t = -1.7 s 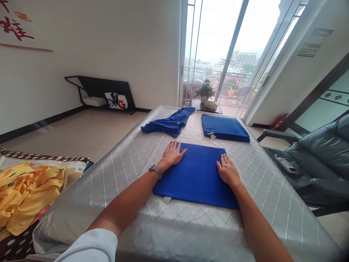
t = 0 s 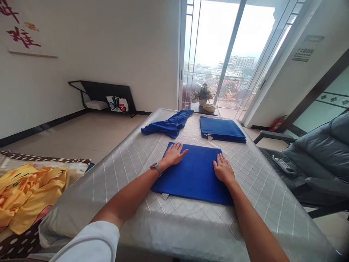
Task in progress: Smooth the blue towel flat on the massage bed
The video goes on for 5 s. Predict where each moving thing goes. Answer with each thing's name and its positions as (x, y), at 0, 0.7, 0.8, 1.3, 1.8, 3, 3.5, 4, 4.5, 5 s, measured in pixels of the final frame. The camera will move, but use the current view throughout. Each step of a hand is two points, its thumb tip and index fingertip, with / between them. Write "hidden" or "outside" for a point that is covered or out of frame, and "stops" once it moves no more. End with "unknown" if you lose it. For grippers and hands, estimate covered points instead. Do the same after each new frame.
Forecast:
left hand: (189, 151)/(184, 145) (185, 151)/(179, 144) (185, 150)/(178, 144) (187, 151)/(180, 144) (222, 159)/(222, 152) (190, 153)/(184, 146) (192, 153)/(187, 145) (214, 170)/(210, 159) (182, 168)/(177, 157) (181, 168)/(176, 157)
right hand: (214, 161)/(219, 155) (213, 155)/(217, 149) (213, 155)/(217, 149) (213, 155)/(218, 150) (214, 157)/(218, 150) (213, 166)/(218, 158) unknown

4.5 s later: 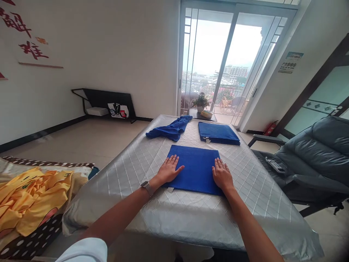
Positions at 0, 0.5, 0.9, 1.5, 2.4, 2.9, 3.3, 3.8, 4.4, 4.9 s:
left hand: (184, 167)/(179, 158) (183, 167)/(178, 157) (215, 181)/(212, 170) (184, 182)/(181, 168) (184, 185)/(179, 169) (184, 184)/(179, 169) (229, 190)/(224, 174) (181, 181)/(178, 168) (181, 184)/(176, 168) (181, 184)/(175, 168)
right hand: (213, 166)/(215, 159) (214, 179)/(218, 170) (215, 180)/(218, 171) (214, 179)/(218, 170) (216, 180)/(218, 170) (216, 184)/(219, 174) (219, 186)/(219, 175) (215, 184)/(219, 174) (214, 174)/(217, 166) (213, 172)/(216, 165)

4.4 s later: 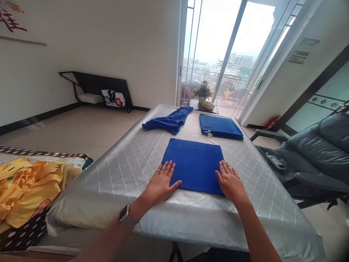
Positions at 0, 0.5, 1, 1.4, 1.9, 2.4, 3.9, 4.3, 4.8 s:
left hand: (181, 182)/(175, 164) (181, 182)/(175, 164) (225, 178)/(219, 162) (208, 169)/(203, 157) (181, 162)/(175, 151) (182, 161)/(176, 150) (179, 163)/(174, 151) (205, 160)/(201, 149) (200, 155)/(196, 147)

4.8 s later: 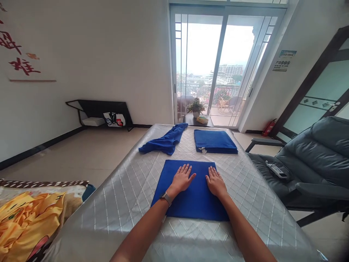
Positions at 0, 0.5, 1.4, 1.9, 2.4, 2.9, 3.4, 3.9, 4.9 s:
left hand: (194, 176)/(191, 167) (177, 172)/(170, 164) (179, 171)/(170, 163) (211, 169)/(208, 163) (180, 167)/(175, 160) (178, 166)/(171, 160) (177, 165)/(170, 160) (177, 165)/(171, 159) (198, 163)/(194, 159)

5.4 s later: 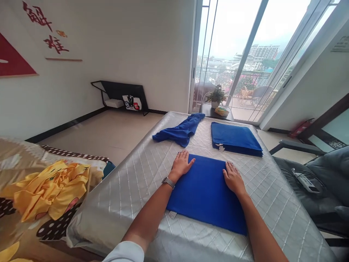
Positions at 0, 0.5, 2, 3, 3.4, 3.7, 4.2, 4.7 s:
left hand: (195, 159)/(189, 152) (192, 159)/(187, 151) (222, 176)/(216, 166) (229, 190)/(224, 177) (201, 188)/(196, 173) (176, 194)/(172, 177) (228, 221)/(225, 197) (192, 207)/(192, 187)
right hand: (224, 170)/(226, 163) (225, 170)/(227, 163) (225, 179)/(226, 170) (227, 192)/(227, 180) (226, 191)/(228, 179) (227, 191)/(228, 180) (225, 210)/(227, 195) (226, 210)/(228, 194)

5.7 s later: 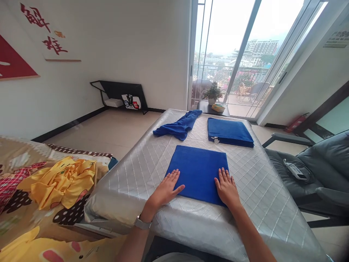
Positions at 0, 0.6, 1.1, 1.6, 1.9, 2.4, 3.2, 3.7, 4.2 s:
left hand: (184, 187)/(181, 172) (214, 180)/(213, 168) (184, 171)/(179, 160) (189, 167)/(182, 157) (220, 171)/(216, 160) (192, 156)/(185, 149) (185, 154)/(178, 147) (193, 152)/(187, 146) (220, 160)/(216, 153)
right hand: (216, 179)/(219, 170) (218, 179)/(220, 170) (218, 177)/(221, 168) (218, 167)/(222, 160) (219, 168)/(222, 161) (219, 167)/(222, 161) (218, 160)/(222, 154) stops

